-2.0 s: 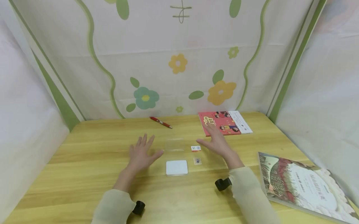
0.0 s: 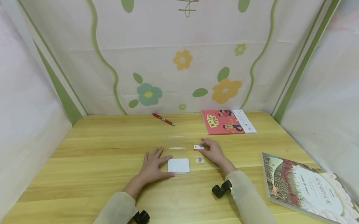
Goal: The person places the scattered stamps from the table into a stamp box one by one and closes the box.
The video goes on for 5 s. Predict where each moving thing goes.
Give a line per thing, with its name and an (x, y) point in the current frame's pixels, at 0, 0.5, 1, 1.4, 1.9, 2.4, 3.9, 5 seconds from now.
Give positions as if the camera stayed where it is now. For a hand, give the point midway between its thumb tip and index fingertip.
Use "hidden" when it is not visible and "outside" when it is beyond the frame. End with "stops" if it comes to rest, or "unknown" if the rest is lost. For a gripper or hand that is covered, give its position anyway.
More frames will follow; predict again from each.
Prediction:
white and red stamp: (199, 147) (199, 148) (199, 147) (198, 148) (197, 148) (198, 149) (199, 147) (191, 144)
right hand: (200, 148) (200, 148) (200, 149) (199, 148) (198, 148) (198, 150) (198, 148) (192, 144)

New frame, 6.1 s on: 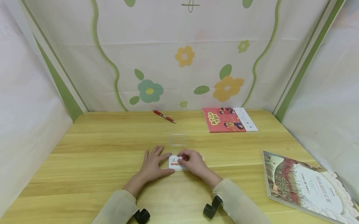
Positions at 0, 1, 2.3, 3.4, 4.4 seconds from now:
right hand: (177, 160) (177, 161) (201, 157) (200, 158) (200, 154)

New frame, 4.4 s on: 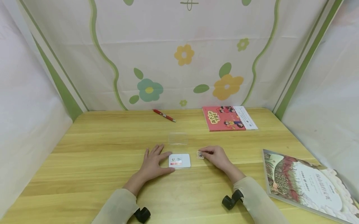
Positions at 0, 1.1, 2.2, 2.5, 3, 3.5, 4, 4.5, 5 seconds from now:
small beige stamp: (200, 155) (186, 160) stops
right hand: (200, 153) (185, 159) (185, 159) (185, 159) (185, 159) (185, 159) (186, 159) (188, 157) (193, 139)

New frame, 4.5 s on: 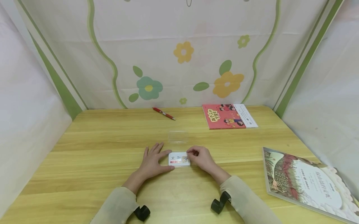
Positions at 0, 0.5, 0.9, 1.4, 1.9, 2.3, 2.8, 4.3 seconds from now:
clear plastic box lid: (178, 137) (178, 137) (178, 137) (177, 137) (178, 137) (177, 137) (177, 146) (179, 159)
left hand: (172, 160) (163, 140) (167, 137) unknown
right hand: (187, 155) (193, 137) (187, 137) (184, 137) (184, 137) (186, 137) (186, 147) (188, 160)

